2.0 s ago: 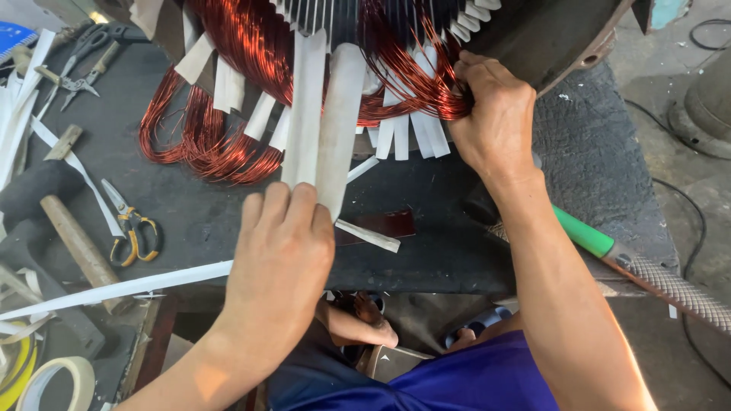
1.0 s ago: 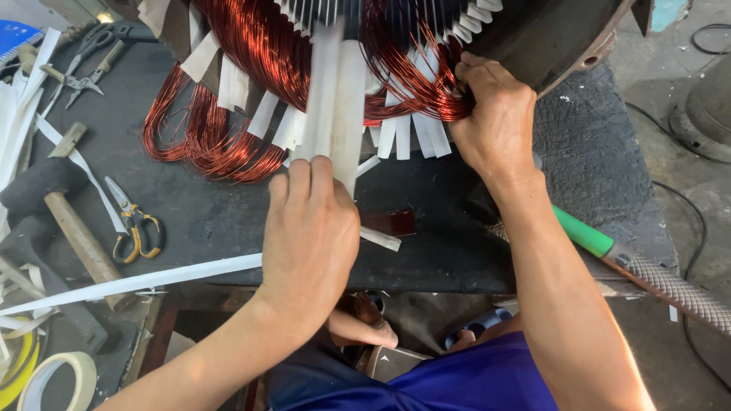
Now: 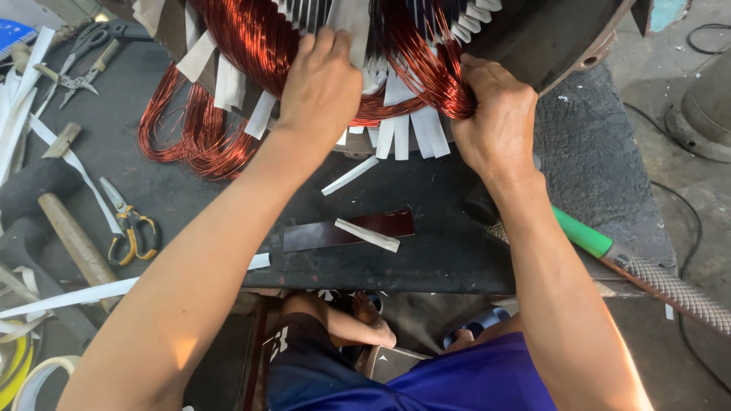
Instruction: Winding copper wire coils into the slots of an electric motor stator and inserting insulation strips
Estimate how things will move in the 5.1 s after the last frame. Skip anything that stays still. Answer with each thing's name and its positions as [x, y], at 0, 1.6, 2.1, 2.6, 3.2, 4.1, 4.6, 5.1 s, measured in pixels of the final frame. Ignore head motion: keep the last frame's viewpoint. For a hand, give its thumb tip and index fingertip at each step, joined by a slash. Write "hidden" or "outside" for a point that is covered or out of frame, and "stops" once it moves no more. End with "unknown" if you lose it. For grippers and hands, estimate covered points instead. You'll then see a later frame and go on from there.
rounded white insulation paper strip: [360, 29] hidden hidden hidden hidden [360, 23] [361, 13] [361, 2]
copper wire coil: [432, 66] [432, 65] [444, 67] [437, 67] [428, 67] [428, 66] [425, 72] [414, 69]

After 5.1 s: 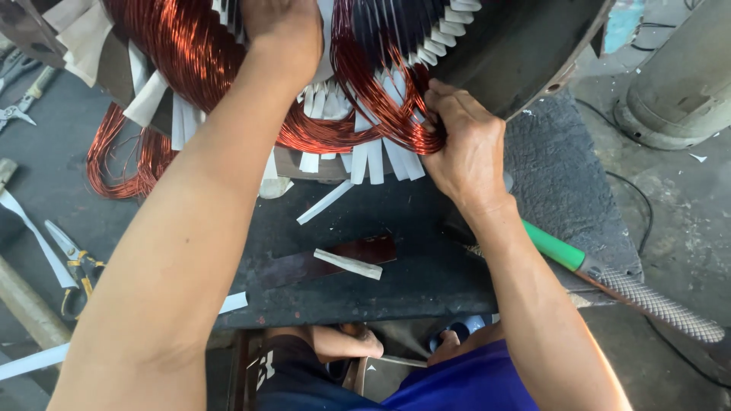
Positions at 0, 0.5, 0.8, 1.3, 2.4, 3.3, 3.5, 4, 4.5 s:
creased white insulation paper strip: hidden [286, 1] outside [238, 1] stops
rounded white insulation paper strip: [324, 29] [320, 22] [318, 0] [287, 7] stops
copper wire coil: [385, 103] [386, 110] [384, 105] [371, 111] [349, 116] [325, 86] [321, 96] [315, 107] [325, 81]
left hand: [285, 33]/[298, 37] [329, 43]/[303, 32] [319, 44]/[301, 26] [375, 130]/[384, 106] [378, 163]/[347, 144] [383, 136]/[342, 142] [382, 135]/[349, 143] [326, 116]/[313, 97] [314, 45]/[316, 66]
right hand: [430, 116]/[426, 99] [436, 117]/[427, 100] [433, 120]/[427, 102] [415, 126]/[416, 105] [377, 154]/[394, 148] [384, 133]/[402, 131] [377, 135]/[397, 131] [353, 132]/[378, 135] [336, 120]/[365, 128]

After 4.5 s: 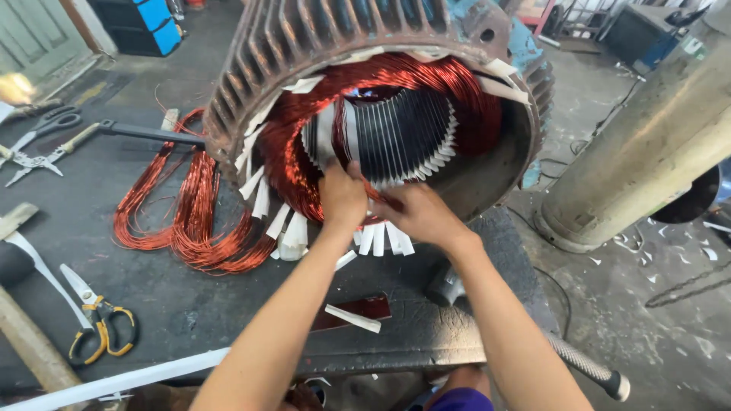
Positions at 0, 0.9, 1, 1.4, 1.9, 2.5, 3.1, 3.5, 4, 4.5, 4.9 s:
copper wire coil: [361, 183] [364, 188] [356, 189] [356, 187] [370, 209] [361, 209] [353, 204] [369, 192] [358, 191] [363, 202] [412, 173]
left hand: [358, 160]/[352, 171] [359, 115]/[351, 127] [358, 117]/[346, 127] [358, 133]/[351, 138] [383, 178]/[364, 172] [398, 232]/[370, 231] [343, 206]/[354, 211] [341, 166]/[366, 180] [336, 168]/[359, 183] [343, 180]/[367, 189] [377, 198]/[399, 186]
right hand: [369, 208]/[385, 215] [370, 202]/[379, 215] [366, 203]/[375, 213] [360, 203]/[377, 207] [373, 228]/[400, 222] [382, 231]/[396, 214] [387, 223]/[396, 221] [388, 223]/[401, 224] [386, 214]/[399, 223] [388, 212]/[401, 224] [408, 219]/[414, 224]

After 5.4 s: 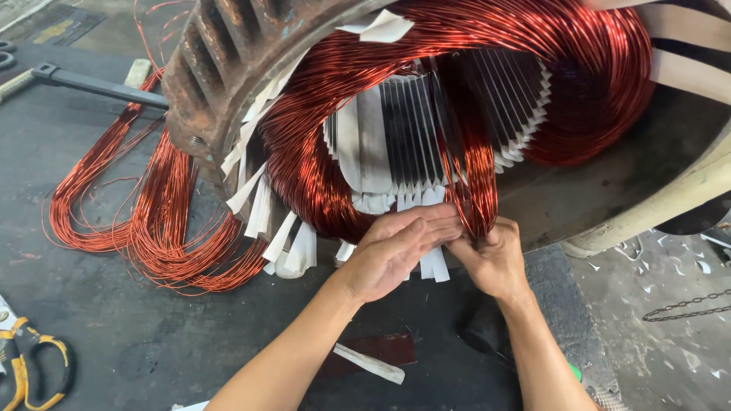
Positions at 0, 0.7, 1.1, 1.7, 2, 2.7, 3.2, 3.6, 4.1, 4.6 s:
copper wire coil: [472, 177] [459, 179] [488, 177] [423, 199] [393, 218] [387, 215] [387, 213] [374, 191] [436, 155] [457, 165]
left hand: [426, 225]/[457, 207] [424, 228]/[456, 207] [423, 228]/[461, 217] [412, 204]/[442, 224] [413, 207]/[446, 222] [429, 219]/[430, 226] [438, 230]/[437, 224] [446, 244]/[444, 216] [420, 213]/[445, 201] [418, 218]/[443, 193]
right hand: [454, 239]/[474, 254] [447, 237]/[468, 255] [452, 231]/[463, 249] [431, 235]/[458, 249] [425, 237]/[447, 249] [431, 128]/[434, 132] [409, 195]/[397, 185] [356, 201]/[374, 183] [405, 160]/[405, 168] [471, 140]/[465, 167]

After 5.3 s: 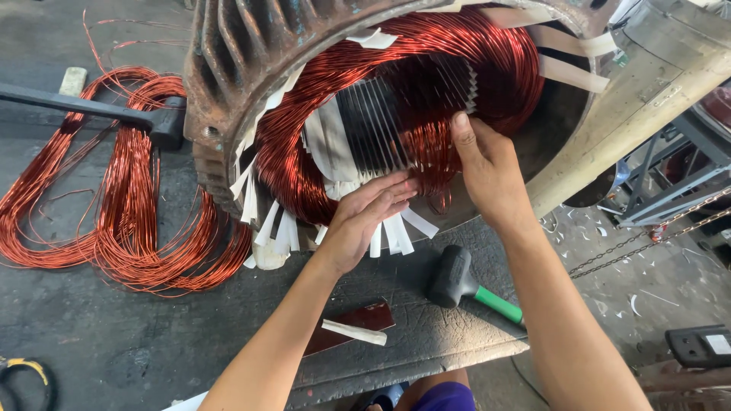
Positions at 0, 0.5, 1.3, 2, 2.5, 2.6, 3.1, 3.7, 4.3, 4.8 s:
copper wire coil: [432, 146] [428, 144] [436, 148] [420, 152] [403, 160] [407, 161] [398, 164] [399, 169] [401, 164] [429, 160]
left hand: [390, 194]/[406, 172] [391, 195]/[405, 172] [385, 190]/[403, 174] [378, 234]/[379, 224] [350, 210]/[355, 196] [345, 188]/[346, 176] [331, 185]/[319, 172] [334, 188]/[330, 173] [344, 230]/[348, 214] [363, 231]/[352, 202]
right hand: [462, 124]/[443, 138] [468, 131]/[445, 151] [442, 146]/[462, 115] [351, 203]/[346, 197] [356, 206]/[356, 199] [358, 205]/[358, 199] [365, 202]/[363, 196] [365, 212]/[362, 200] [358, 229]/[356, 220] [374, 228]/[372, 216]

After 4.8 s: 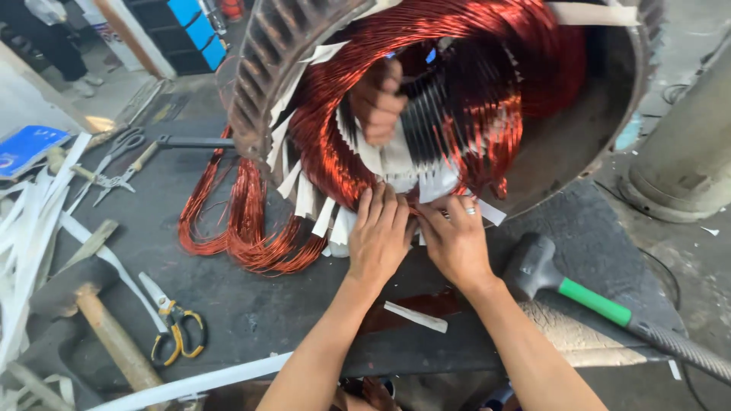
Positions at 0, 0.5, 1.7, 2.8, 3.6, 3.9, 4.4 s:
copper wire coil: [480, 143] [458, 142] [441, 152] stops
left hand: [418, 221]/[402, 194] [419, 217]/[400, 193] [403, 215]/[399, 194] stops

